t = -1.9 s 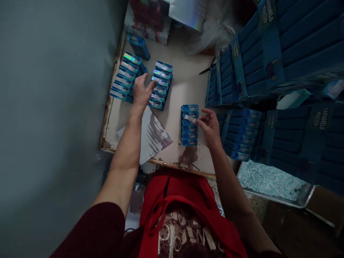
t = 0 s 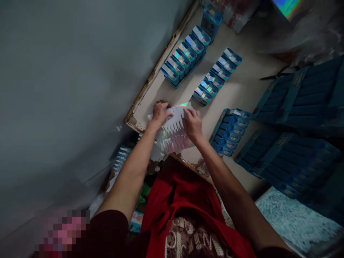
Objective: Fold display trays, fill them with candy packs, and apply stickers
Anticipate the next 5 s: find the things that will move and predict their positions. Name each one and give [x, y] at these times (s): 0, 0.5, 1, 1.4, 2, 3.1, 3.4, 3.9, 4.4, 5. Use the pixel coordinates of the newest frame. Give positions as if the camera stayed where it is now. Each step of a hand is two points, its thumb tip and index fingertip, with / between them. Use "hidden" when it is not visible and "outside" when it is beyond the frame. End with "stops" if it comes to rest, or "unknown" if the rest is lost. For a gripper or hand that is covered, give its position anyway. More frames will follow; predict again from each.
holographic sticker sheet: [174, 130] [173, 134] [168, 126] [169, 125] [169, 125] [169, 125] [169, 125] [168, 134] [168, 138] [171, 139]
holographic sticker strip: hidden hidden [193, 126] [226, 131] [232, 120] stops
holographic sticker strip: hidden hidden [193, 139] [222, 145] hidden [229, 127] stops
left hand: [172, 114]/[170, 107] [172, 112]/[170, 112] [184, 112]/[181, 112] [225, 128]/[217, 128] [229, 117]/[222, 115] [228, 124]/[221, 128] [212, 119]/[207, 118] [173, 108]/[174, 110] [175, 114]/[173, 118] [178, 116]/[174, 120]
right hand: [186, 118]/[183, 110] [179, 120]/[176, 110] [196, 128]/[196, 130] [234, 129]/[230, 132] [240, 119]/[247, 125] [236, 127]/[246, 129] [243, 130]/[251, 133] [182, 111]/[178, 102] [183, 120]/[177, 113] [181, 122]/[177, 113]

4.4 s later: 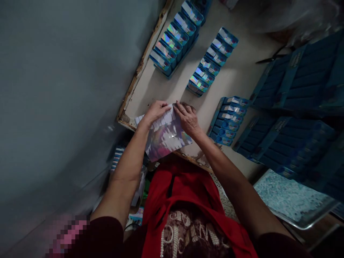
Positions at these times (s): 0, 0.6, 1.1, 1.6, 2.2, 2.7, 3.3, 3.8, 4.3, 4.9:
holographic sticker sheet: [166, 133] [168, 134] [164, 124] [164, 121] [164, 121] [164, 121] [164, 121] [164, 121] [163, 122] [157, 124]
holographic sticker strip: hidden hidden [187, 120] [218, 137] [223, 125] [228, 125] [228, 125] [228, 125] hidden hidden
holographic sticker strip: hidden hidden hidden hidden [226, 139] [240, 140] [228, 135] [222, 132] stops
left hand: [170, 108]/[168, 112] [174, 110]/[170, 115] [173, 103]/[167, 101] [218, 134]/[208, 133] [222, 121]/[215, 121] [226, 135]/[215, 130] [226, 132]/[216, 134] [217, 129]/[209, 129] [150, 103]/[139, 98] [145, 126]/[131, 120]
right hand: [179, 114]/[172, 106] [177, 116]/[173, 107] [189, 125]/[189, 125] [227, 137]/[223, 140] [231, 122]/[230, 126] [248, 130]/[244, 135] [234, 135]/[241, 137] [225, 132]/[235, 133] [193, 132]/[192, 129] [172, 119]/[180, 111]

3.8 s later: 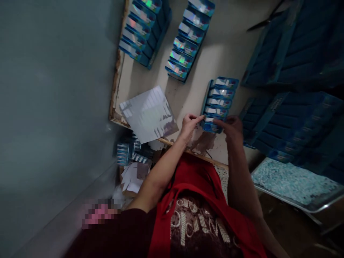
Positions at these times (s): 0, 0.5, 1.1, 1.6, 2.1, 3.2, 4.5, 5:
holographic sticker sheet: [149, 115] [148, 115] [145, 119] [155, 131] [155, 124] [147, 136] [151, 124] [162, 120]
left hand: [205, 117]/[197, 118] [132, 98]/[121, 95] [136, 121]/[122, 117] [140, 132]/[136, 125] [144, 132]/[143, 124] [131, 124]/[130, 124] [141, 116]/[138, 117] [140, 114]/[140, 116]
right hand: [213, 119]/[226, 119] [179, 123]/[179, 120] [157, 112]/[166, 103] [170, 124]/[169, 115] [169, 125]/[172, 116] [159, 127]/[158, 118] [163, 110]/[170, 109] [178, 100]/[181, 101]

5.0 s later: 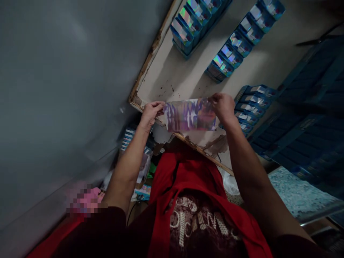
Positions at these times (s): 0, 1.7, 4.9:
holographic sticker sheet: [190, 115] hidden [177, 93]
right hand: [209, 97]/[210, 100] [203, 131]/[203, 135] [263, 164]/[265, 163]

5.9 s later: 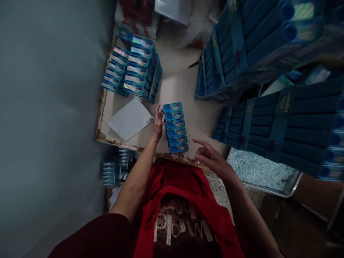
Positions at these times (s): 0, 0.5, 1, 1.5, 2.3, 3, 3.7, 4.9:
holographic sticker sheet: [130, 119] [130, 119] [130, 119] [130, 119] [139, 119] [144, 125] [129, 128] [132, 126]
holographic sticker strip: hidden [153, 117] [159, 107] [168, 107] stops
holographic sticker strip: hidden hidden hidden hidden hidden hidden [134, 138] [172, 116]
left hand: [158, 109]/[164, 107] [152, 117]/[157, 115] [158, 105]/[156, 110] [167, 106]/[163, 108] [117, 125]/[114, 121] [122, 132]/[121, 125] [114, 129]/[121, 126] [165, 115]/[163, 118]
right hand: [194, 155]/[191, 141] [165, 121]/[168, 106] [169, 105]/[174, 99] [171, 104]/[183, 99] [117, 124]/[115, 121] [127, 132]/[122, 129] [129, 141]/[135, 142] [173, 112]/[182, 112]

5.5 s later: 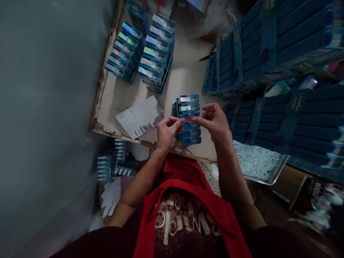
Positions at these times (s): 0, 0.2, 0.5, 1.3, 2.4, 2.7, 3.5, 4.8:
holographic sticker sheet: [140, 118] [140, 118] [140, 118] [139, 118] [144, 124] [143, 124] [139, 115] [139, 115]
holographic sticker strip: hidden hidden hidden hidden hidden hidden [169, 141] [189, 126]
left hand: [187, 117]/[181, 122] [183, 115]/[177, 121] [182, 115]/[176, 120] [129, 116]/[125, 114] [128, 122]/[126, 122] [126, 119]/[124, 119] [168, 138]/[165, 139] [193, 142]/[186, 131]
right hand: [192, 114]/[203, 111] [192, 115]/[201, 112] [190, 114]/[197, 111] [146, 119]/[144, 118] [137, 124]/[136, 123] [141, 131]/[142, 131] [174, 141]/[177, 144] [197, 126]/[205, 129]

